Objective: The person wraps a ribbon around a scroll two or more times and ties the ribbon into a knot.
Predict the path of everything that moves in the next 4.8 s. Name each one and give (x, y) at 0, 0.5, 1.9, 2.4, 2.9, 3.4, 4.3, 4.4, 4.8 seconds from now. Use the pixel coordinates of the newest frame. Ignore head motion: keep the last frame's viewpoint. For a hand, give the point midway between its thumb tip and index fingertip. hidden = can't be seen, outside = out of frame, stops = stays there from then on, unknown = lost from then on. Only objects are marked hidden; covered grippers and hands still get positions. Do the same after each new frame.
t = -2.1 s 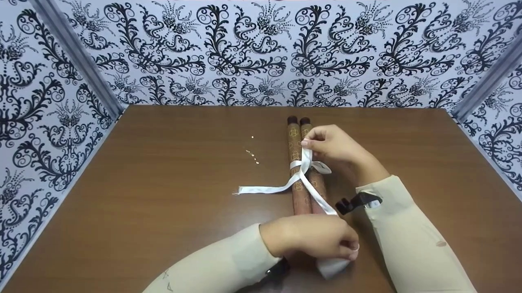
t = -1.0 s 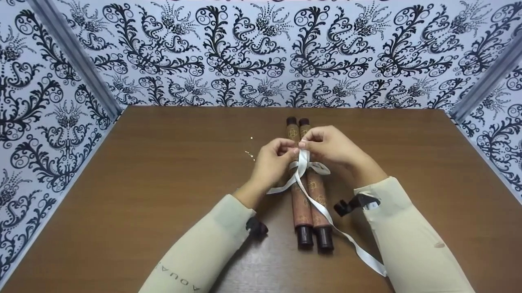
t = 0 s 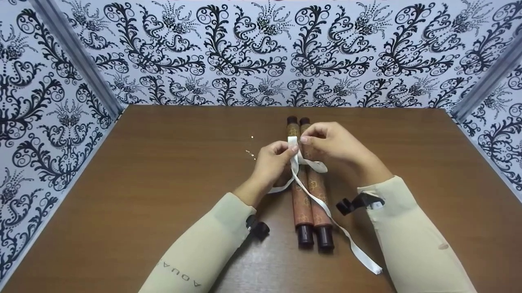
right hand: (302, 144) (316, 169) (305, 181) (309, 185) (320, 190) (346, 184) (354, 189) (354, 189) (352, 182)

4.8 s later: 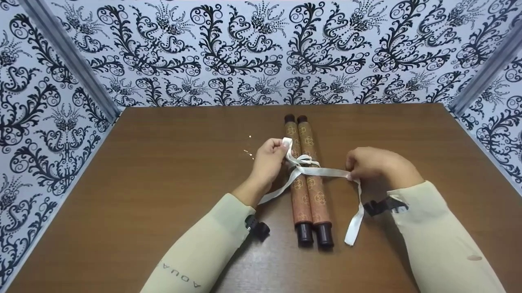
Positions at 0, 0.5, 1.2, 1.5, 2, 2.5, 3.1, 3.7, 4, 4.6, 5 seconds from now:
left hand: (290, 148) (291, 148) (292, 148) (291, 149) (290, 147) (289, 144) (307, 161) (308, 172) (306, 175) (299, 164) (300, 161)
right hand: (350, 179) (314, 155) (304, 161) stops

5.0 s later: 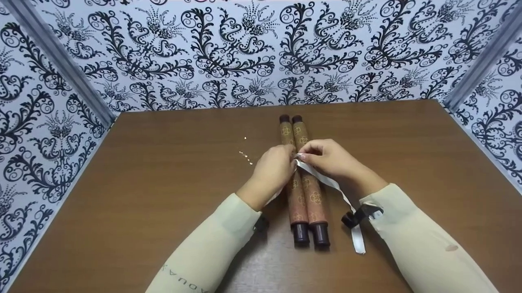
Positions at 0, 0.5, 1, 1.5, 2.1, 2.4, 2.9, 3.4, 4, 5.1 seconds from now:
left hand: (295, 161) (295, 164) (295, 164) (294, 165) (294, 165) (295, 165) (288, 173) (282, 170) (277, 160) (272, 161)
right hand: (300, 160) (300, 161) (301, 157) (300, 165) (300, 165) (301, 162) (304, 155) (307, 151) (317, 146) (334, 145)

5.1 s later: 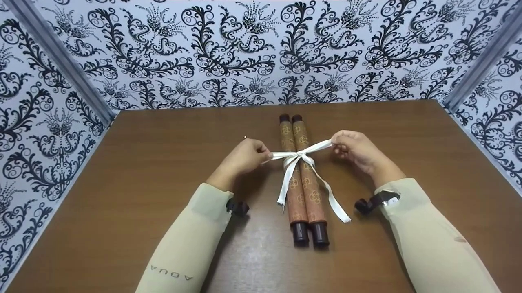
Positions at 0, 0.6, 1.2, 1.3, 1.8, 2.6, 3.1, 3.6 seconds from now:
left hand: (271, 160) (268, 164) (268, 166) (268, 166) (270, 163) (282, 158) (279, 156) (283, 148)
right hand: (334, 144) (337, 145) (339, 145) (339, 145) (335, 146) (325, 148) stops

